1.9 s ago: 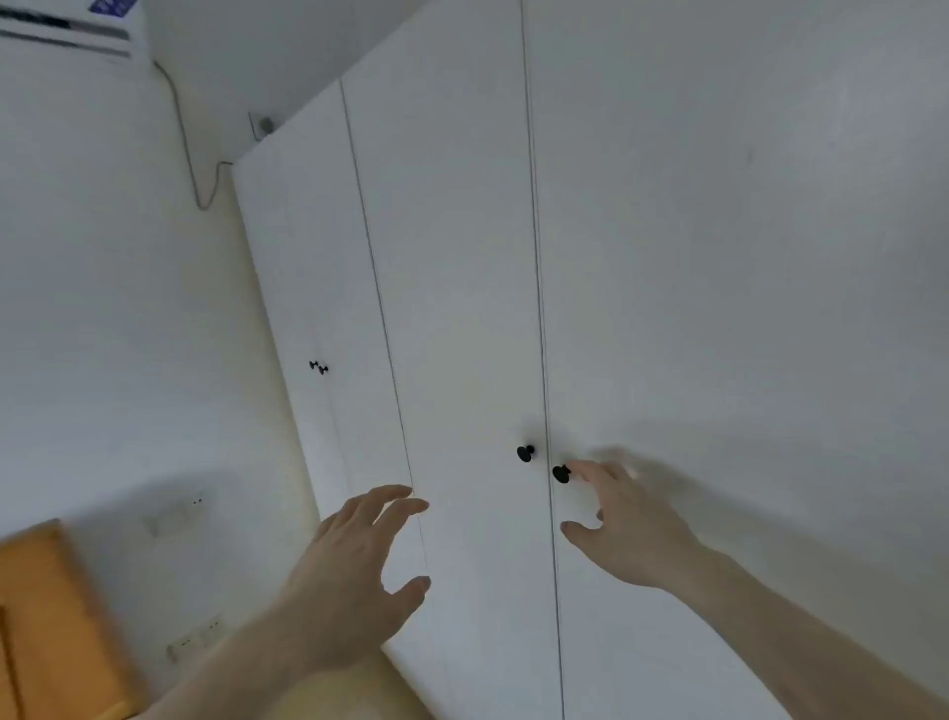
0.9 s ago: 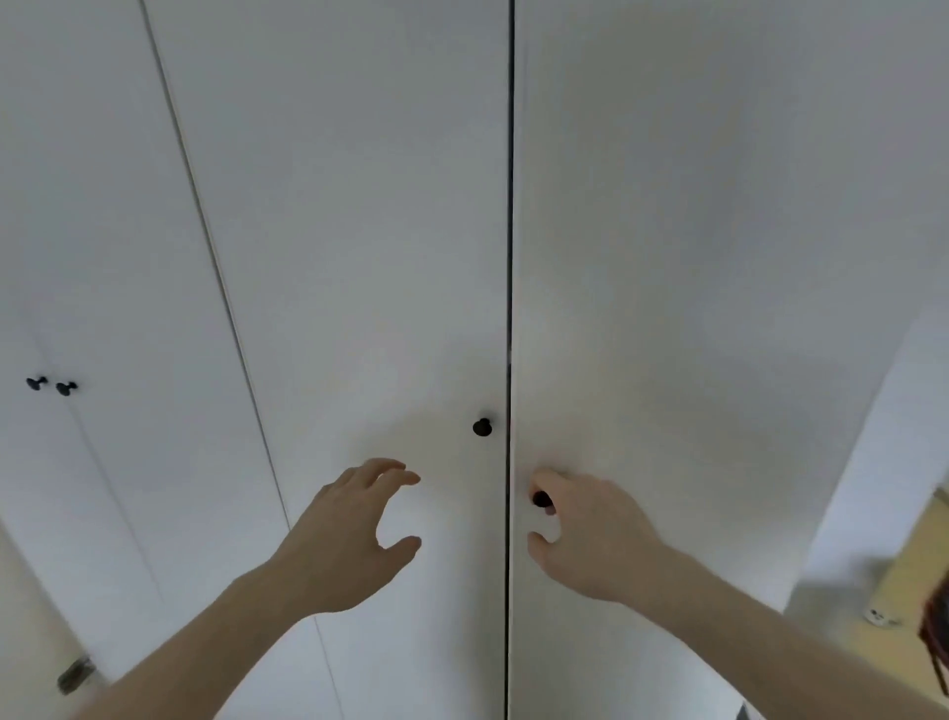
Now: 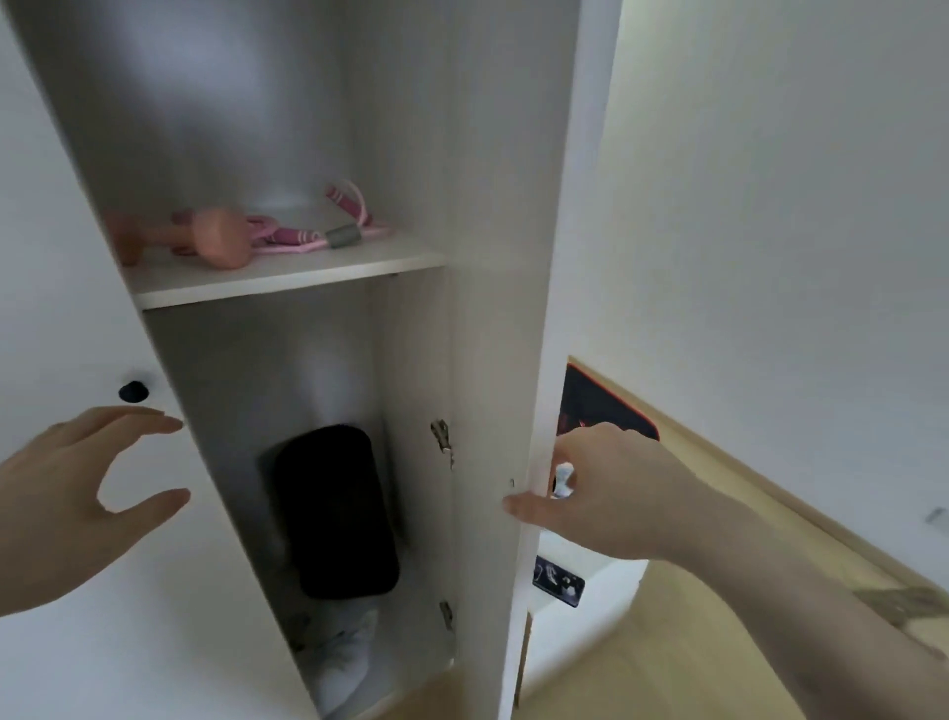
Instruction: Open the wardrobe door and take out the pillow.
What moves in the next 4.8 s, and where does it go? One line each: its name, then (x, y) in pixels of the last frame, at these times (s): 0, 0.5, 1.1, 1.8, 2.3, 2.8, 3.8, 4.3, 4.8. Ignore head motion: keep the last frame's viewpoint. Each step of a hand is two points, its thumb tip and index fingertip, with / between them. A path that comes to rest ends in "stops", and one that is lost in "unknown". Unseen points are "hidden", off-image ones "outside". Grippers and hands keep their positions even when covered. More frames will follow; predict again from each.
white wardrobe door with black knob: (522, 341) (446, 541) stops
white wardrobe door with black knob: (96, 445) (96, 445) outside outside outside outside outside stops
left hand: (168, 524)/(163, 449) (228, 448)/(210, 372) (175, 438)/(149, 387) (102, 550)/(72, 501) outside outside outside outside outside
right hand: (503, 495)/(534, 496) (528, 385)/(582, 271) (310, 414)/(302, 316) (266, 559)/(256, 474) outside/(83, 647) outside (223, 709)/(202, 669) (282, 689)/(288, 663) (319, 719)/(330, 689)

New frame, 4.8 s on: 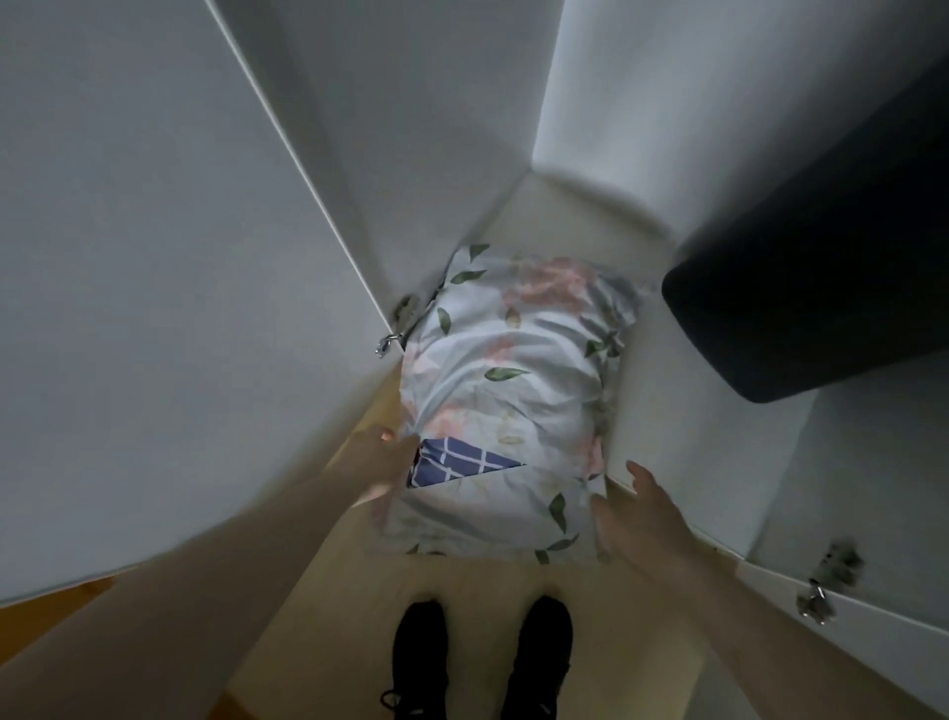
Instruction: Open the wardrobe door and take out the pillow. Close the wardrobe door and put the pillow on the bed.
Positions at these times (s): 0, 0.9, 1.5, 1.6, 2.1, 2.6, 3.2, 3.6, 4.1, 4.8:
floral pillow: (509, 401) (514, 410) (532, 605) (549, 686) hidden hidden hidden hidden hidden hidden
left hand: (414, 438)/(392, 444) (467, 436)/(462, 441) (449, 488)/(432, 476) (441, 560)/(396, 484) unknown
right hand: (593, 491)/(627, 462) (552, 449)/(567, 448) (633, 546)/(681, 493) (653, 606)/(692, 527) unknown

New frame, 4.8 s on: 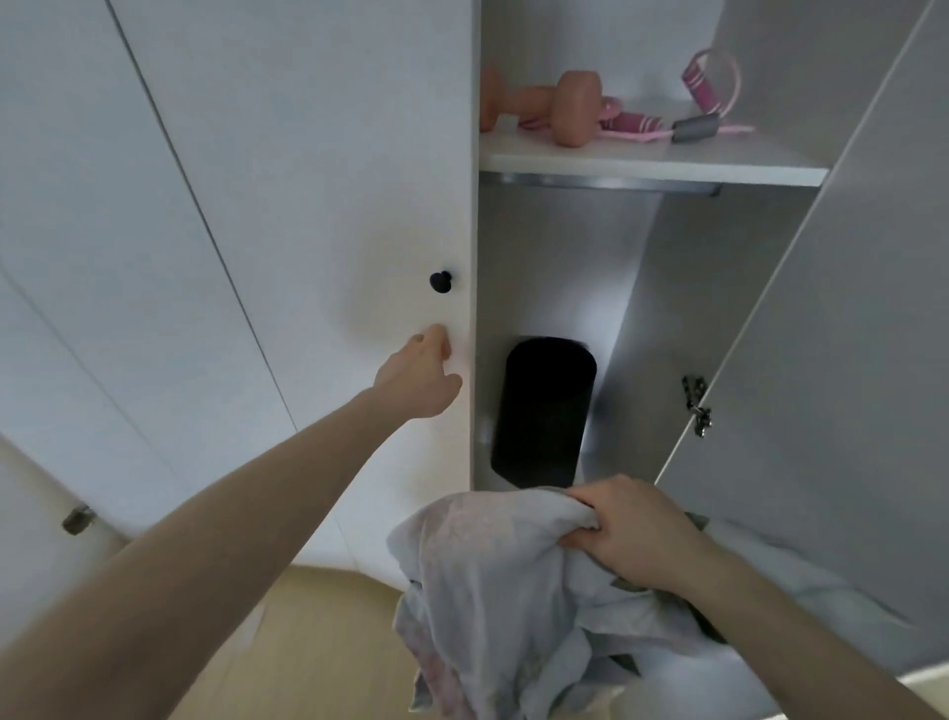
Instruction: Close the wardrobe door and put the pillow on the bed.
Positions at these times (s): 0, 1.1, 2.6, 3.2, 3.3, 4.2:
white wardrobe door with black knob: (845, 386) (845, 386) outside outside outside (615, 184)
white wardrobe door with black knob: (348, 252) outside stops
floral pillow: (526, 601) (598, 595) (765, 673) (667, 678) (620, 698) (253, 669)
left hand: (449, 381)/(442, 359) (544, 452)/(552, 406) (723, 590)/(672, 517) (615, 573)/(563, 515) (568, 596)/(516, 543) (169, 592)/(118, 566)
right hand: (553, 531)/(560, 516) (610, 520)/(607, 512) unknown

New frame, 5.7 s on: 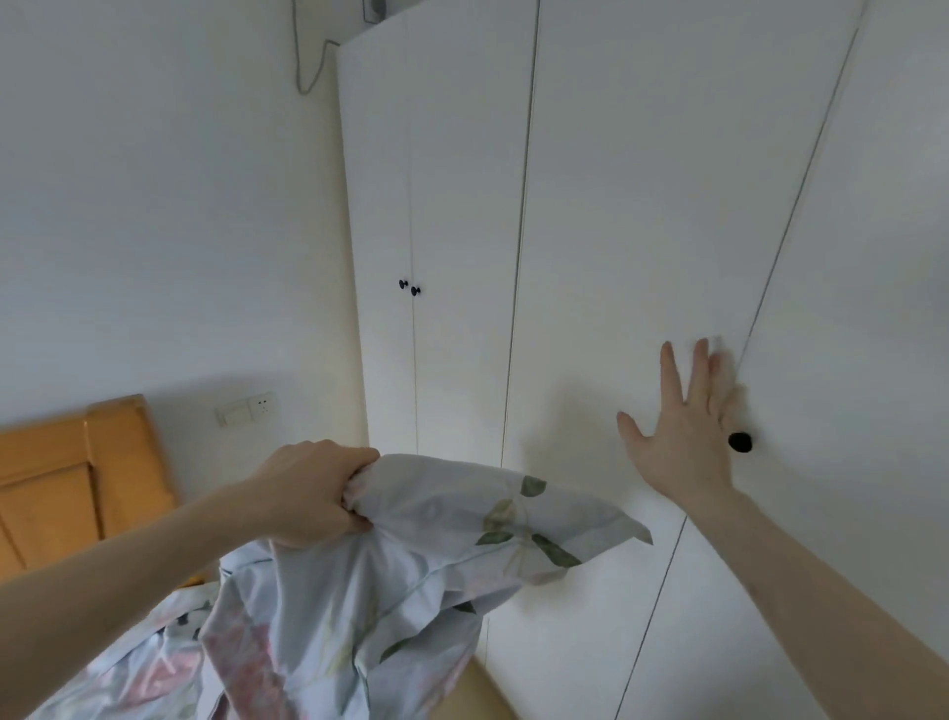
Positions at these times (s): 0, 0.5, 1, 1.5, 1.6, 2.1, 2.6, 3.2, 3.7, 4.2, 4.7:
floral pillow: (385, 579) (419, 714) outside hidden hidden hidden hidden hidden hidden hidden hidden
left hand: (374, 519)/(364, 487) (369, 664)/(349, 623) outside unknown
right hand: (620, 413)/(669, 350) (477, 628)/(430, 534) outside unknown

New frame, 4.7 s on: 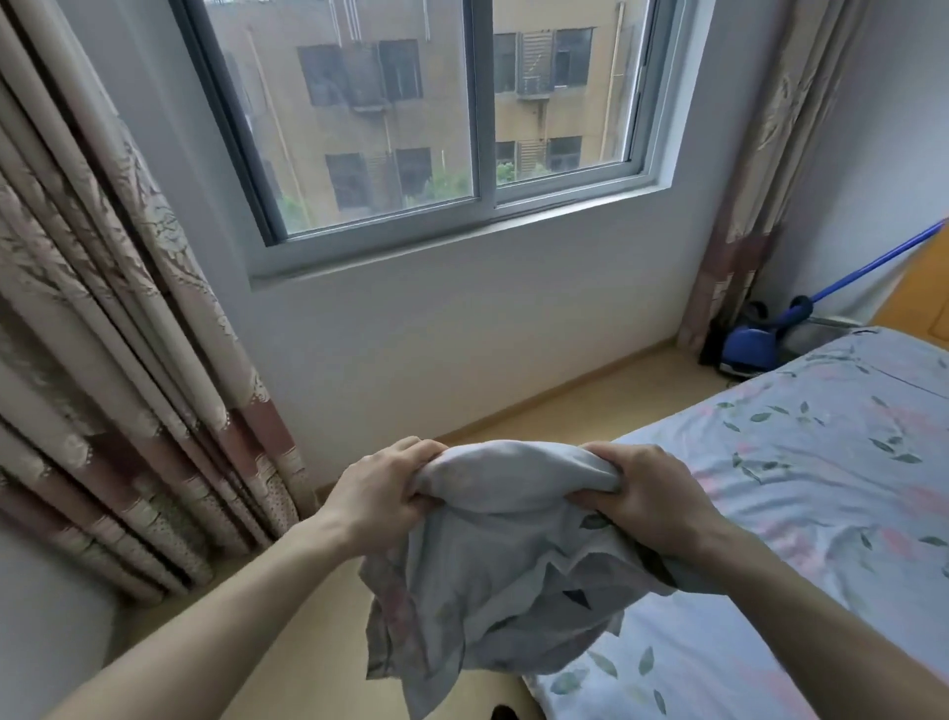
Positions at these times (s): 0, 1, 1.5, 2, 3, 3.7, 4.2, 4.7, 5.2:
floral pillow: (504, 557) (472, 315) (495, 292) (567, 280) (711, 261) (820, 263) (920, 277) outside outside
left hand: (436, 501)/(452, 458) (441, 276)/(456, 264) (476, 246)/(493, 240) (559, 229)/(577, 226) (719, 204)/(737, 200) (829, 211)/(848, 207) outside outside (945, 256)/outside
right hand: (571, 493)/(565, 462) (507, 275)/(502, 266) (517, 258)/(520, 251) (590, 238)/(589, 232) (735, 213)/(746, 217) (858, 219)/(870, 221) outside outside outside

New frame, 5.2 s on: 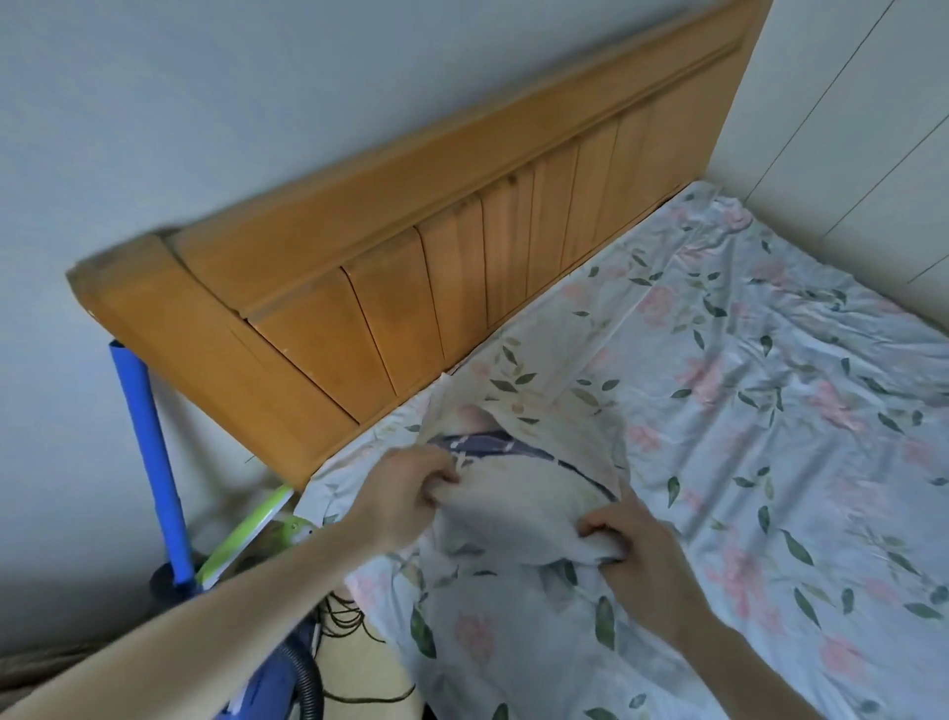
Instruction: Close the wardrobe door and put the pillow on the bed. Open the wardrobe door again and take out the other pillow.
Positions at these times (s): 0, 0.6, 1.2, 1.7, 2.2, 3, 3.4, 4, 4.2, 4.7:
floral pillow: (519, 490) (497, 452) (471, 475) (482, 467) (504, 435) stops
left hand: (414, 496)/(446, 492) (466, 325)/(473, 302) (397, 526)/(366, 504) (425, 499)/(426, 472) (433, 454)/(419, 424) (451, 525)/(449, 476) (492, 716)/(480, 642) outside outside unknown
right hand: (615, 571)/(580, 543) (608, 368)/(607, 359) (521, 516)/(554, 504) (520, 459)/(537, 457) (532, 464)/(576, 459) (506, 530)/(519, 498) (536, 678)/(539, 613) outside outside unknown

